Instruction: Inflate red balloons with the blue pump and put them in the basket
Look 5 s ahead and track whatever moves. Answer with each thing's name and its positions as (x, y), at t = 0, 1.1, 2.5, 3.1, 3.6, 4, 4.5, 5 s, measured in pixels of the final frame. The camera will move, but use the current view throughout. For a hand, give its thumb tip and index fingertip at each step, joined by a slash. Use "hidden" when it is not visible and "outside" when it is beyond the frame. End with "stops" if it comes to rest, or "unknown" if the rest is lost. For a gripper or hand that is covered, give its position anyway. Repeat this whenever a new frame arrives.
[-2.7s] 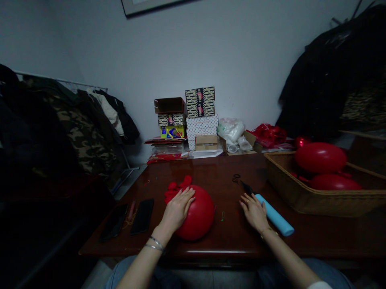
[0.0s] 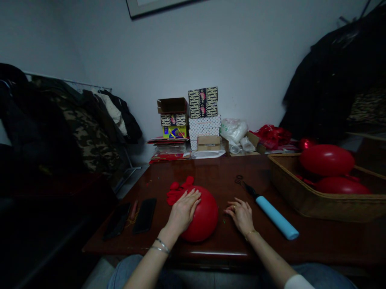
inflated red balloon: (198, 214) (199, 215) (199, 218) (199, 216) (193, 216) stops
left hand: (197, 203)/(203, 196) (199, 202)/(204, 196) (201, 206)/(208, 199) (198, 204)/(205, 196) (193, 202)/(194, 196) (192, 200)/(190, 202) (191, 198)/(186, 202) (190, 196)/(189, 194)
right hand: (227, 208)/(227, 212) (205, 195)/(203, 195) (207, 197)/(202, 187) (201, 200)/(205, 184) (190, 211)/(194, 190) (191, 209)/(191, 192) (191, 206)/(189, 199) (192, 206)/(186, 202)

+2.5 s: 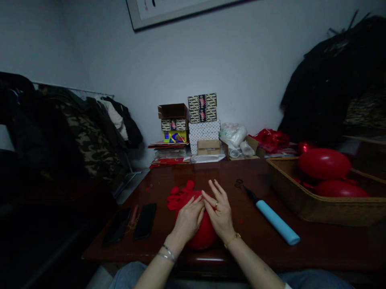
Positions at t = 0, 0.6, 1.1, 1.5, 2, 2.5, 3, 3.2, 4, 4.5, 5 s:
left hand: (202, 210)/(208, 203) (198, 208)/(205, 200) (193, 206)/(195, 200) (193, 204)/(191, 206) (191, 203)/(187, 206) (190, 200)/(190, 198) (192, 208)/(197, 202) (193, 211)/(198, 205) (195, 210)/(199, 209) (193, 210)/(201, 205) (190, 213)/(198, 207)
right hand: (207, 201)/(202, 191) (202, 204)/(206, 188) (191, 215)/(194, 194) (192, 213)/(192, 196) (191, 210)/(190, 203) (193, 210)/(187, 206) (197, 213)/(188, 212) (198, 214)/(188, 212) (199, 214)/(191, 213) (200, 214)/(197, 220) (197, 213)/(193, 218)

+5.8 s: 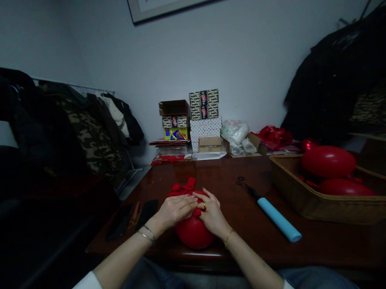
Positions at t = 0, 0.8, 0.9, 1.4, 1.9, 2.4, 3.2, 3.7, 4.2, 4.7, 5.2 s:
inflated red balloon: (195, 221) (196, 221) (196, 221) (196, 227) (195, 217) (195, 218) (198, 220) (201, 221) (202, 221) stops
small thin balloon tie: hidden (193, 211) (192, 211) (195, 206) (189, 202) hidden hidden hidden hidden (199, 211) hidden
left hand: (192, 211)/(200, 206) (188, 213)/(191, 214) (187, 213)/(189, 215) (188, 211)/(188, 217) (185, 199)/(182, 206) (187, 198)/(190, 188) (198, 205)/(200, 206) (196, 204)/(201, 204) (197, 204)/(203, 202) (193, 198)/(197, 196) (198, 203)/(202, 198)
right hand: (197, 211)/(193, 215) (195, 210)/(191, 208) (194, 210)/(191, 207) (196, 206)/(194, 206) (200, 206)/(193, 201) (203, 210)/(193, 200) (201, 209)/(195, 199) (202, 204)/(196, 197) (206, 204)/(205, 207) (203, 214)/(209, 222) (207, 197)/(206, 188)

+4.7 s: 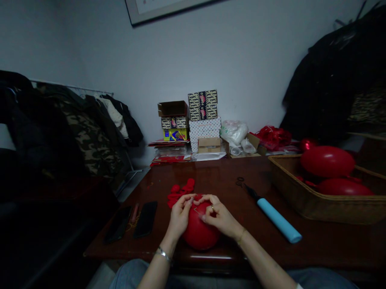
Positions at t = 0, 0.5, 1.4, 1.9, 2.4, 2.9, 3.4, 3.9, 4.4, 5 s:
small thin balloon tie: (198, 214) hidden hidden hidden hidden (194, 204) (193, 204) (191, 206) (192, 205) hidden
left hand: (192, 200)/(196, 197) (197, 205)/(201, 200) (193, 206)/(195, 194) (195, 212)/(199, 205) (193, 209)/(196, 205) (189, 208)/(191, 205) (188, 207)/(189, 205) (184, 203)/(187, 205) (188, 205)/(190, 206) (200, 208)/(201, 196)
right hand: (202, 217)/(208, 225) (206, 199)/(205, 189) (199, 207)/(198, 208) (198, 208)/(197, 209) (199, 210)/(197, 211) (199, 209)/(197, 209) (200, 207)/(198, 205) (198, 208)/(196, 205) stops

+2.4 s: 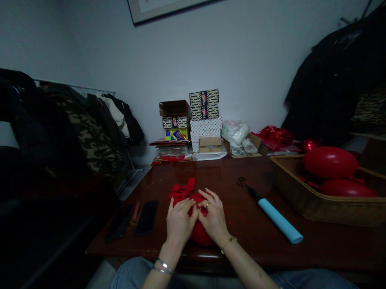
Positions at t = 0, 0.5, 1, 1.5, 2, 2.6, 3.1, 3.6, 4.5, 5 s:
left hand: (195, 208)/(198, 203) (190, 206)/(192, 204) (190, 206)/(191, 204) (186, 202)/(189, 204) (190, 204)/(191, 205) (201, 207)/(202, 195) (191, 202)/(195, 197) (190, 200)/(195, 197) (189, 204)/(194, 199) (194, 210)/(200, 205)
right hand: (200, 209)/(198, 210) (201, 208)/(198, 208) (202, 206)/(199, 204) (199, 207)/(197, 204) (199, 206)/(196, 204) (198, 208)/(195, 205) (200, 205)/(197, 206) (194, 208)/(192, 204) (196, 234)/(202, 192) (199, 233)/(203, 195)

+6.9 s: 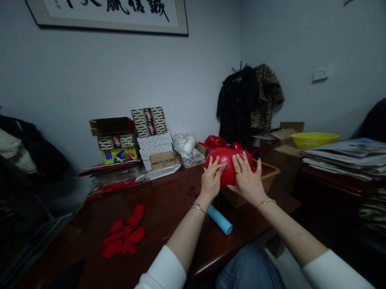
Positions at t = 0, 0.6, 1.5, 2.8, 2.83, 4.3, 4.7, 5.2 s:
inflated red balloon: (224, 166) (239, 166) (238, 166) (239, 175) stops
left hand: (223, 169)/(228, 165) (236, 165)/(239, 159) (231, 172)/(230, 163) (184, 198)/(177, 186) (182, 200)/(174, 188) (115, 254)/(119, 247) (116, 251)/(115, 249) (116, 244)/(121, 241)
right hand: (227, 182)/(235, 157) (240, 178)/(247, 155) (233, 180)/(235, 162) (196, 196)/(198, 176) (194, 198)/(195, 178) (138, 266)/(142, 241) (137, 265)/(142, 240) (141, 258)/(145, 235)

